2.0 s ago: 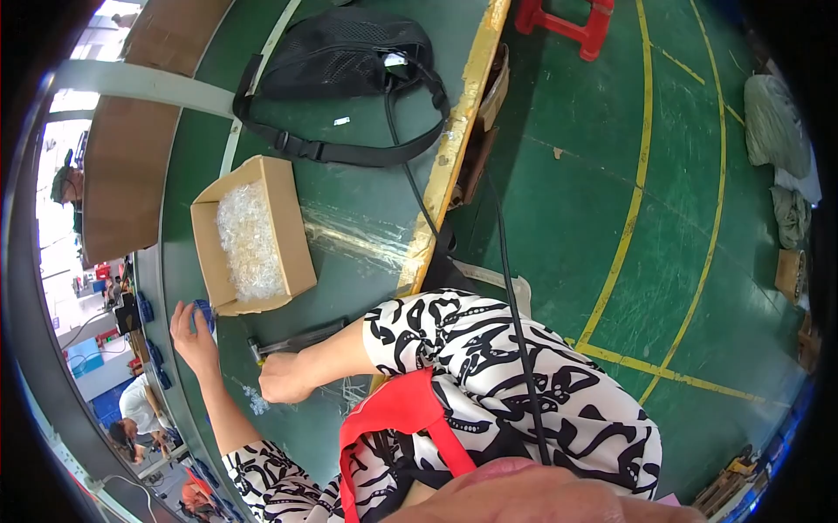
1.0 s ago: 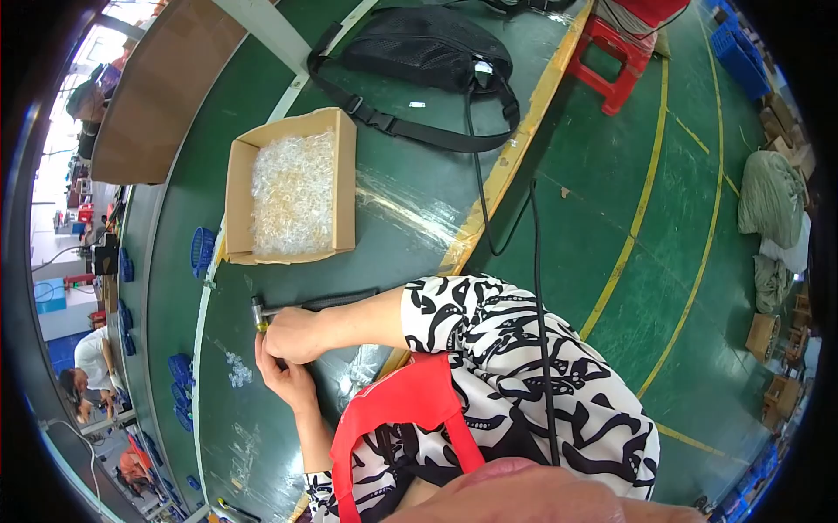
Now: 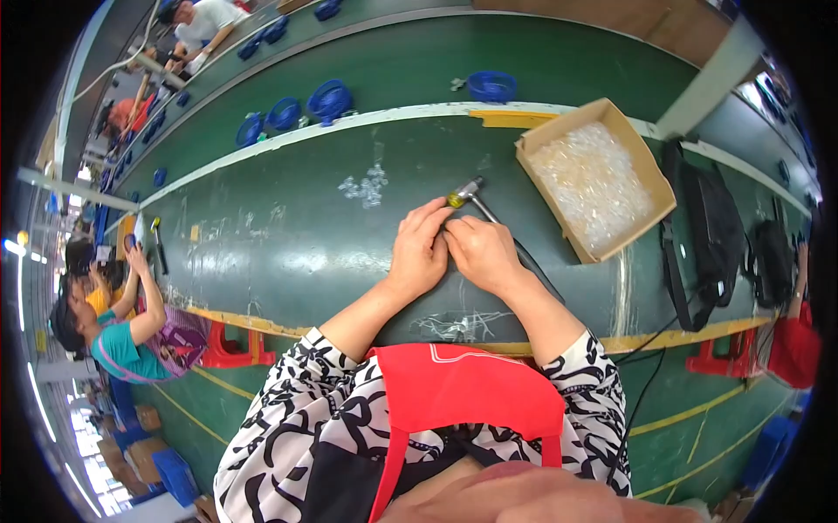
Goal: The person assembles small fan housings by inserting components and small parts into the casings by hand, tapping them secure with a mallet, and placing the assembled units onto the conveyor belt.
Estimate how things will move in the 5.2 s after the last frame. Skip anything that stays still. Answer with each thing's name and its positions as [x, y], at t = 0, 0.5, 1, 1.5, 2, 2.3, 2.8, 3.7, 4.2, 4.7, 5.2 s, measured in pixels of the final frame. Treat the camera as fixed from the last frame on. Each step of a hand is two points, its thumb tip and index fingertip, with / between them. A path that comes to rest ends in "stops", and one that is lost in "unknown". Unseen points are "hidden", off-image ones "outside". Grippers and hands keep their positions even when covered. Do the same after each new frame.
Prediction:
blue fan housing: [250, 129] [250, 129] [250, 129] [250, 129] [300, 106] [312, 95] [381, 154] [369, 246] [355, 242] [365, 288] [402, 308]
left hand: [437, 234]/[448, 210] [421, 192]/[424, 177] [389, 137]/[392, 131] [334, 116]/[336, 110] [332, 117]/[332, 109] [346, 96]/[344, 89] [390, 178]/[388, 142] [416, 274]/[409, 252] [402, 261]/[393, 237] [391, 264]/[393, 254] [432, 259]/[437, 266]
right hand: [450, 235]/[453, 234] [444, 240]/[447, 239] [447, 241]/[447, 238] [447, 242]/[449, 240] [443, 247]/[444, 242] [441, 247]/[448, 248] [447, 240]/[453, 242] [435, 263]/[437, 248] [418, 267]/[418, 266] [410, 266]/[409, 260] [440, 269]/[441, 268]

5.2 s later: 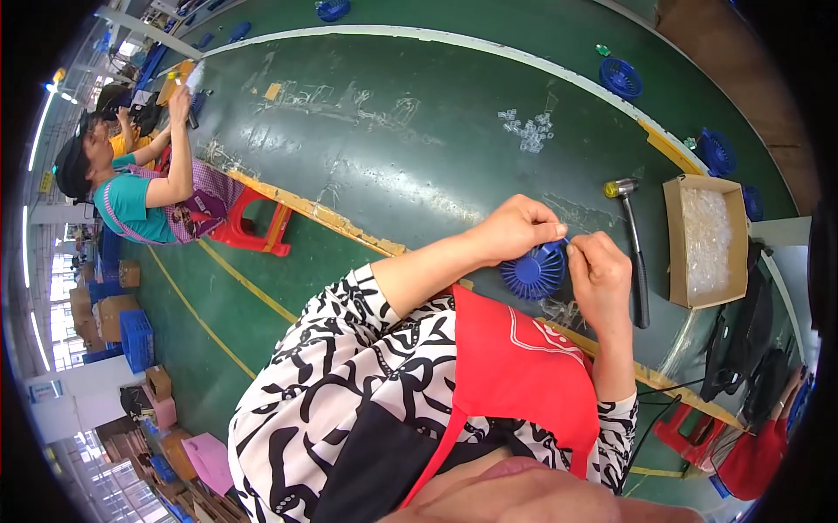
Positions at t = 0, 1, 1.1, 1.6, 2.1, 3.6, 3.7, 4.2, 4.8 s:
mallet with yellow tip and black grip: [635, 245] [661, 234] [669, 276] [622, 245] stops
blue fan housing: [533, 268] [535, 216] [535, 216] [534, 221] [524, 227] [532, 263] [519, 240] [589, 49] [589, 49]
blue fan housing: [333, 8] [333, 8] [333, 8] [333, 8] [333, 8] [333, 8] [333, 8] [333, 8] [477, 11]
left hand: [561, 230]/[559, 238] [546, 250]/[528, 171] unknown
right hand: [575, 246]/[576, 245] [638, 248]/[648, 223] [633, 255]/[646, 239] [590, 221]/[593, 208] [567, 214]/[567, 201] [565, 223]/[561, 218] [576, 214]/[571, 205] [577, 214]/[576, 207] [603, 387]/[591, 385]

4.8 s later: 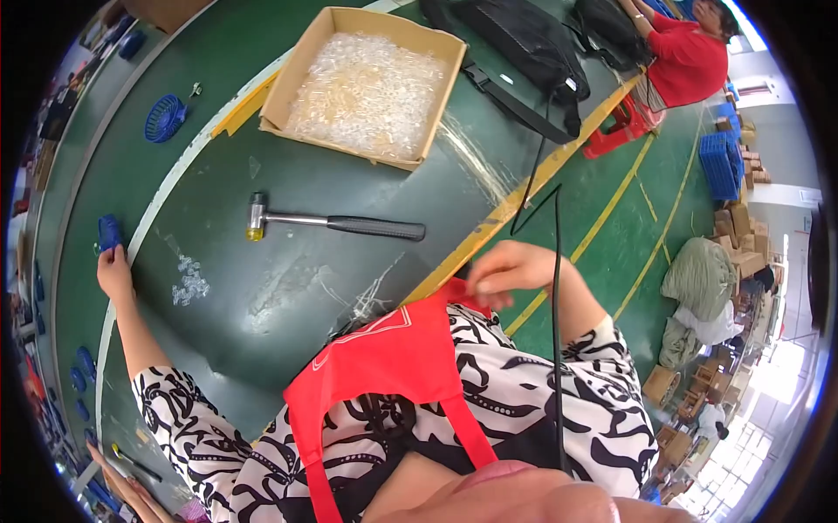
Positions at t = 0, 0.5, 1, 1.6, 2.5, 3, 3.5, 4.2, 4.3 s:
blue fan housing: [110, 234] [119, 303] [159, 355] [156, 350] [160, 348] stops
black waist bag: [524, 42] [524, 42] [520, 42] [518, 79] [504, 85] stops
left hand: [116, 253]/[111, 258] [133, 322]/[127, 322] [178, 369]/[171, 370] [177, 365]/[169, 366] [179, 361]/[172, 362] [179, 358]/[170, 359] stops
right hand: [476, 287]/[470, 293] [596, 64]/[593, 64] [558, 44]/[552, 49] [556, 109]/[552, 118] [542, 117]/[538, 105] [531, 130]/[508, 112] [524, 139]/[502, 124] [524, 147]/[495, 127] [524, 147]/[495, 127]

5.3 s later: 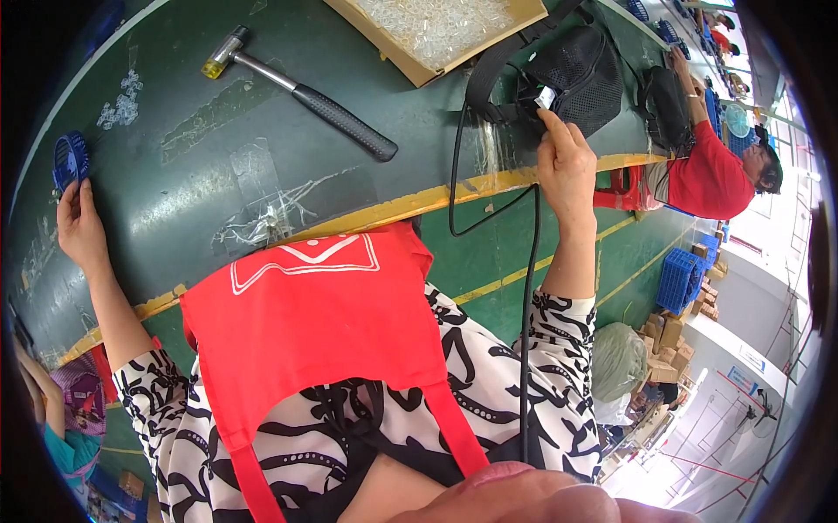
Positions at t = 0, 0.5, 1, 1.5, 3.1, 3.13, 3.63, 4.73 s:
blue fan housing: [71, 162] [71, 161] [71, 160] hidden [70, 164] [70, 161] [77, 156] [87, 155]
black waist bag: [574, 78] [574, 78] [574, 78] [577, 77] [581, 73] [582, 73] [612, 61] [611, 58]
right hand: [549, 138]/[541, 113] [545, 136]/[545, 117] [543, 129]/[550, 120] [549, 122]/[555, 114] [553, 111]/[559, 108] [552, 112]/[559, 109] [622, 125]/[636, 115] outside

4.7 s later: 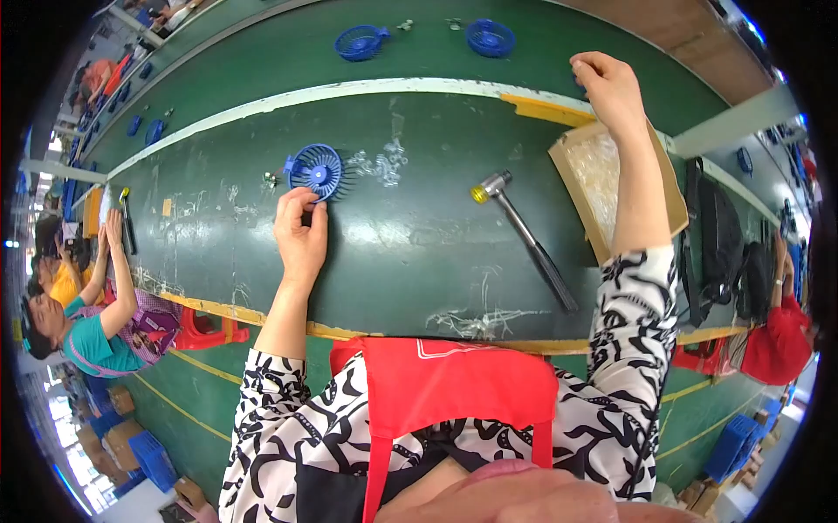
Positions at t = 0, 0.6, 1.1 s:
blue fan housing: hidden [584, 30] [423, 29]
right hand: [576, 68]/[572, 65] [563, 45]/[557, 41] [415, 63]/[413, 61]

